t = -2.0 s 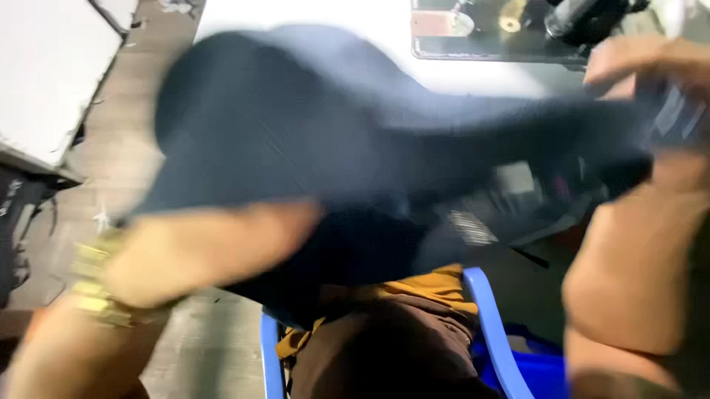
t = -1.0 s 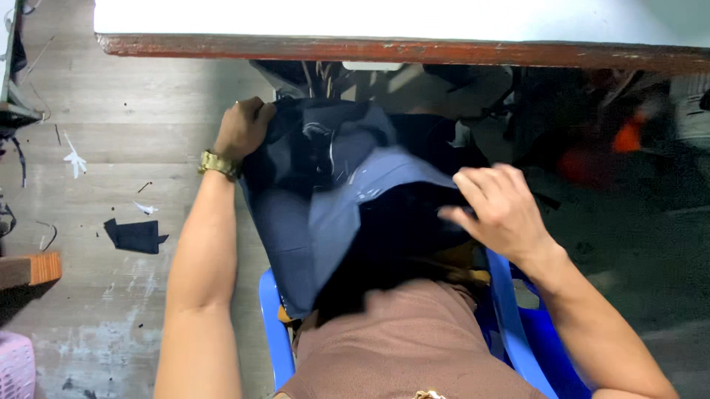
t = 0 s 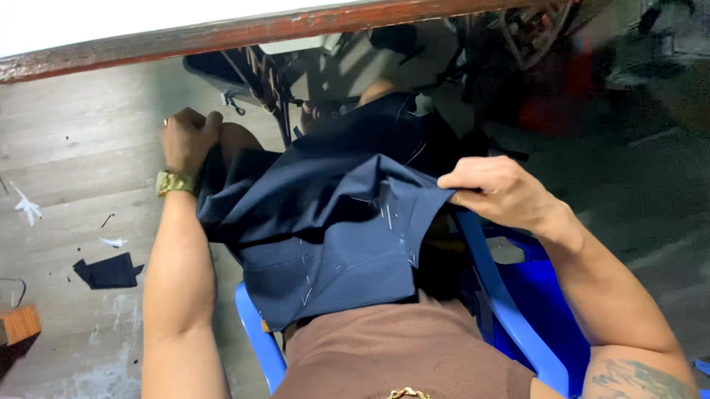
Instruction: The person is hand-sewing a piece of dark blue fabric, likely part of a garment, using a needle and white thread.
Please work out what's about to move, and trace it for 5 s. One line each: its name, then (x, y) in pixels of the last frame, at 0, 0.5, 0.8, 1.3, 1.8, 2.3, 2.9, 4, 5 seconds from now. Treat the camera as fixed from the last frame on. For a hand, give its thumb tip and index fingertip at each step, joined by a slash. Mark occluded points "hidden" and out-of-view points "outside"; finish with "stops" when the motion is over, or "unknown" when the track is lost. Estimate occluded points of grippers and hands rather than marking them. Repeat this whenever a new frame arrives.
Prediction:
dark blue fabric garment: (333, 216) (327, 216) (331, 220) (316, 202) (330, 201) (307, 192) (320, 185) (321, 198) (302, 224)
left hand: (214, 113)/(206, 125) (199, 110)/(209, 109) (212, 106)/(218, 104) (200, 113)/(205, 115) (256, 214)/(267, 198) (239, 290)/(257, 262) (288, 279)/(305, 252) (325, 313)/(330, 311) (186, 328)/(189, 318)
right hand: (444, 192)/(431, 189) (448, 194)/(446, 192) (453, 252)/(441, 250) (409, 164)/(410, 163) (447, 167)/(451, 168) (437, 203)/(427, 193) (462, 161)/(451, 160) (471, 157)/(456, 176) (400, 223)/(391, 195)

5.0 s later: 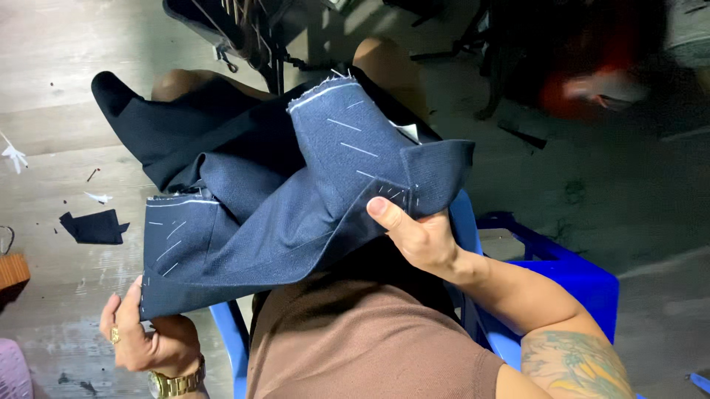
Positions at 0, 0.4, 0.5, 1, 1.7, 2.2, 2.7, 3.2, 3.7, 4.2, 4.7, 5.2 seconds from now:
dark blue fabric garment: (283, 194) (283, 191) (286, 191) (314, 167) (312, 159) (302, 164) stops
left hand: (135, 294)/(139, 285) (142, 300)/(144, 290) (152, 321)/(150, 304) (262, 296)/(269, 300) (314, 266)/(306, 257) unknown
right hand: (372, 200)/(367, 167) (404, 180)/(400, 182) (422, 168)/(401, 158) (505, 95)/(464, 79) (505, 83)/(460, 100) outside outside outside outside outside outside outside

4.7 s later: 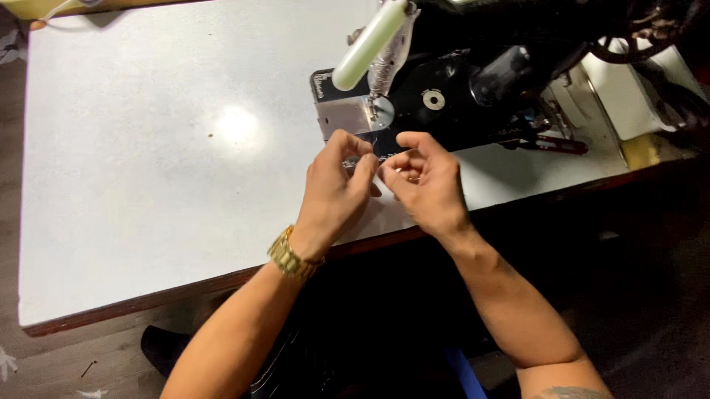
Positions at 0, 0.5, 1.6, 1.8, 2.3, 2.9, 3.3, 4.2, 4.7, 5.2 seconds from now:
red thread snips: (551, 144) (539, 147) (360, 215) (373, 180) (400, 180) stops
hand sewing needle: (374, 143) hidden hidden hidden hidden hidden hidden (242, 298) (229, 313) (267, 314)
length of thin thread: (379, 162) (344, 201) (306, 209) (306, 209) (300, 151) (293, 84) (262, 153) (296, 236) (302, 240) (303, 235)
left hand: (370, 156)/(371, 153) (331, 225)/(325, 227) (175, 327)/(168, 326) (73, 387)/(72, 383) (47, 375)/(50, 384) (164, 327)/(150, 337) (184, 319)/(170, 327) (237, 297)/(230, 304) (224, 314)/(218, 319) (274, 322)/(264, 323)
right hand: (386, 170)/(397, 141) (539, 160)/(538, 147) (348, 228)/(354, 204) (362, 206)/(367, 174) (311, 139)/(299, 112) (318, 102)/(311, 95) (273, 153)/(279, 156) (256, 295)/(255, 285) (260, 298)/(260, 289) (281, 305)/(269, 271)

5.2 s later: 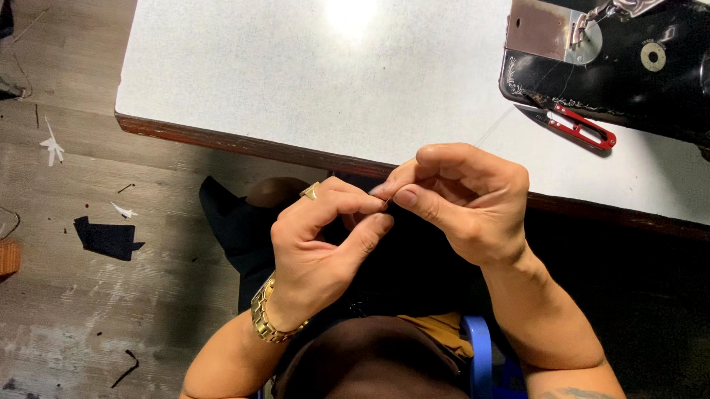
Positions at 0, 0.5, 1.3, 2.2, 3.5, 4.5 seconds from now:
red thread snips: (570, 125) (570, 125) (570, 125) (570, 125) (509, 103) (480, 105)
hand sewing needle: (388, 204) (397, 204) hidden hidden hidden (61, 338)
length of thin thread: (488, 131) (493, 132) (498, 134) (386, 107) (330, 127) hidden
left hand: (389, 216)/(382, 212) (397, 218)/(394, 210) (407, 213)/(404, 219) (234, 160)/(232, 189) (25, 226)/(68, 238) (143, 349)/(138, 330)
right hand: (404, 201)/(420, 157) (408, 199)/(427, 153) (407, 205)/(426, 155) (633, 79)/(653, 91) (494, 120)/(527, 118) (271, 318)/(244, 287)

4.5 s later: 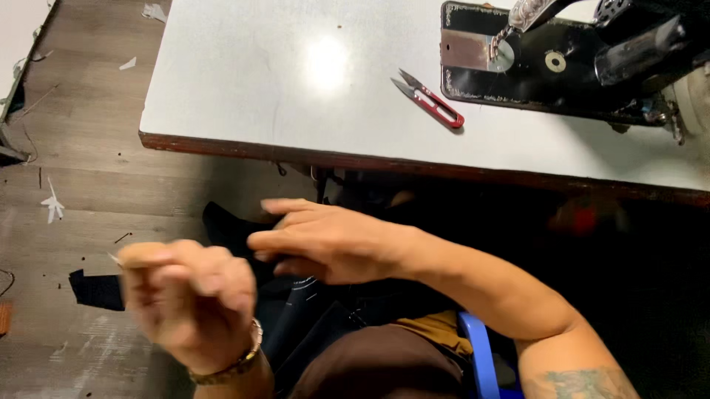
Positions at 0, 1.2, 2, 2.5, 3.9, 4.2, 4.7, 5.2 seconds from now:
hand sewing needle: (114, 259) hidden hidden hidden (411, 361) (426, 379) (417, 375) (406, 367)
length of thin thread: hidden (438, 316) (488, 347) (425, 358) (444, 347) (431, 360) (434, 392) outside
left hand: (175, 276)/(170, 263) (449, 377)/(451, 342) outside/(443, 398) (424, 382)/(420, 390) (427, 388)/(425, 396) outside (428, 397)/outside (424, 393)/(424, 397)
right hand: (276, 273)/(252, 244) (426, 355)/(411, 341) (447, 387)/(452, 385) (438, 373)/(441, 374) outside/(490, 363) (460, 368)/(473, 369) (448, 385)/(434, 387) (440, 393)/outside

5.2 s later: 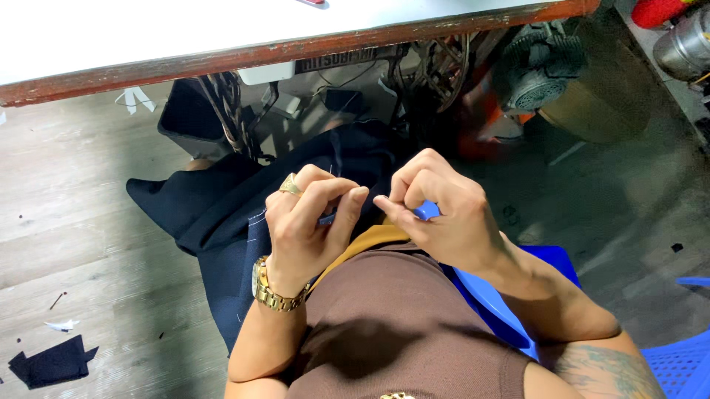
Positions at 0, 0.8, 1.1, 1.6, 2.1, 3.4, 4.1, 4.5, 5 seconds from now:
hand sewing needle: (332, 170) (308, 172) (327, 159) hidden hidden (334, 168) (336, 167) (337, 167) (324, 163)
length of thin thread: (372, 195) (376, 177) (376, 175) (291, 173) (279, 165) (365, 193) (345, 178) (361, 183) (356, 172)
left hand: (357, 186)/(359, 191) (336, 179)/(337, 191) (345, 173)/(357, 167) (135, 173)/(141, 146) (58, 204)/(12, 203) (352, 196)/(357, 201) (346, 191)/(349, 156) (357, 191)/(361, 201) (352, 191)/(353, 204)
right hand: (377, 192)/(411, 218) (419, 170)/(422, 193) (399, 174)/(413, 190) (393, 171)/(379, 177) (401, 159)/(391, 159) (385, 206)/(378, 194) (361, 195)/(360, 189) (366, 179)/(368, 178) (373, 184)/(368, 179)

